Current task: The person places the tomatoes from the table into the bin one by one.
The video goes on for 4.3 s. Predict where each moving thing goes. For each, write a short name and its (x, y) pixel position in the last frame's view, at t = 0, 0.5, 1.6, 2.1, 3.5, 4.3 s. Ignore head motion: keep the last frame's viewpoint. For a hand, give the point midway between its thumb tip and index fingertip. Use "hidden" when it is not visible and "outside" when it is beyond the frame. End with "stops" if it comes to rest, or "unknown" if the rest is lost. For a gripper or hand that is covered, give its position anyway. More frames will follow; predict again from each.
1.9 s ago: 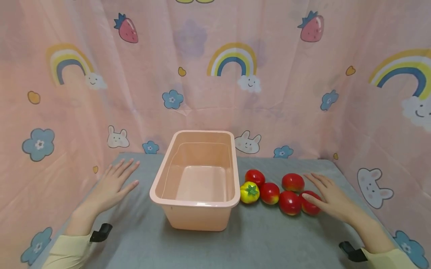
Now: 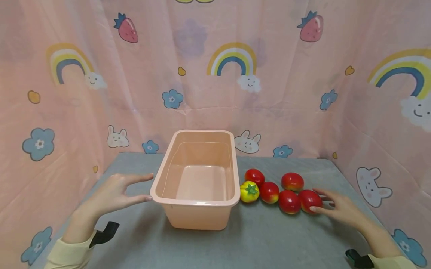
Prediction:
red and yellow tomato: (310, 202) (310, 201) (310, 201) (310, 201) (317, 190) (316, 184)
right hand: (315, 198) (315, 198) (315, 199) (315, 198) (324, 188) (322, 180)

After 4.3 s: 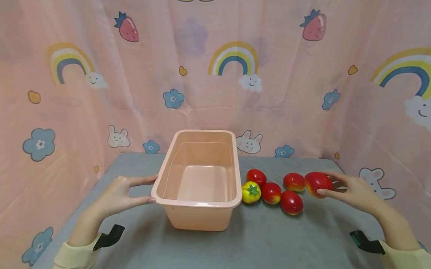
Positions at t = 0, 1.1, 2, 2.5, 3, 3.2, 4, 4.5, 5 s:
red and yellow tomato: (319, 185) (298, 173) (282, 164) (274, 159) (264, 157) (260, 156) (241, 156) (232, 155) (225, 154)
right hand: (324, 181) (304, 170) (288, 162) (281, 158) (269, 155) (265, 155) (248, 155) (239, 153) (231, 153)

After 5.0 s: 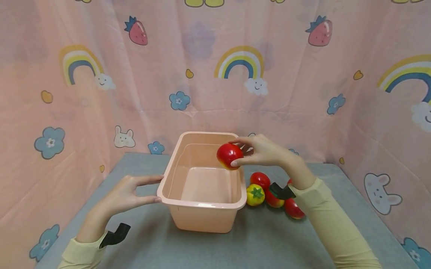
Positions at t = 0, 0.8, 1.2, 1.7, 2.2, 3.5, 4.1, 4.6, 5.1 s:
red and yellow tomato: (230, 156) (190, 199) stops
right hand: (237, 155) (244, 157) (253, 158) (263, 162) (274, 165) (294, 179) (302, 185) (305, 191) (307, 195)

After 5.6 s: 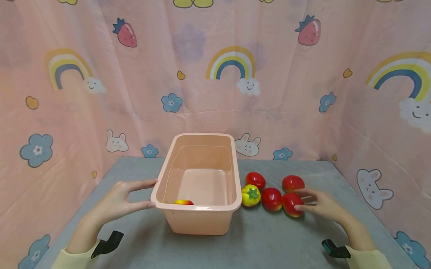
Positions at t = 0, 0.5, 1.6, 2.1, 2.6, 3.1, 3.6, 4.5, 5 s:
red and yellow tomato: (293, 205) (293, 205) (298, 199) (298, 195) (297, 191) (293, 185) (287, 179) (270, 168) (259, 164)
right hand: (299, 198) (298, 200) (303, 194) (304, 191) (302, 186) (300, 181) (294, 176) (276, 165) (266, 161)

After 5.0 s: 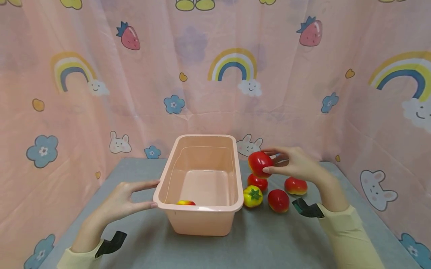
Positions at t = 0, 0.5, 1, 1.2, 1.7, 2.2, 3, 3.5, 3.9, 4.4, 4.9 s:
red and yellow tomato: (261, 164) (249, 160) (240, 157) (236, 156) (228, 154) (211, 199) stops
right hand: (268, 162) (257, 158) (249, 154) (245, 154) (238, 152) (236, 151) (255, 156) (263, 162) (269, 166) (278, 172) (284, 179)

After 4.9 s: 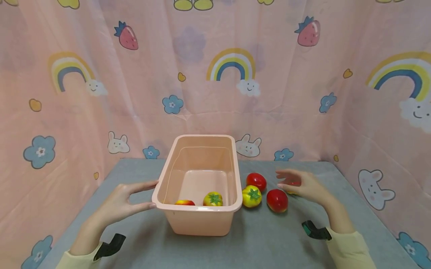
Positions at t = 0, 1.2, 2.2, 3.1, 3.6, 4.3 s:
right hand: (282, 179) (288, 191) (284, 195) (284, 196) (286, 194) (288, 190)

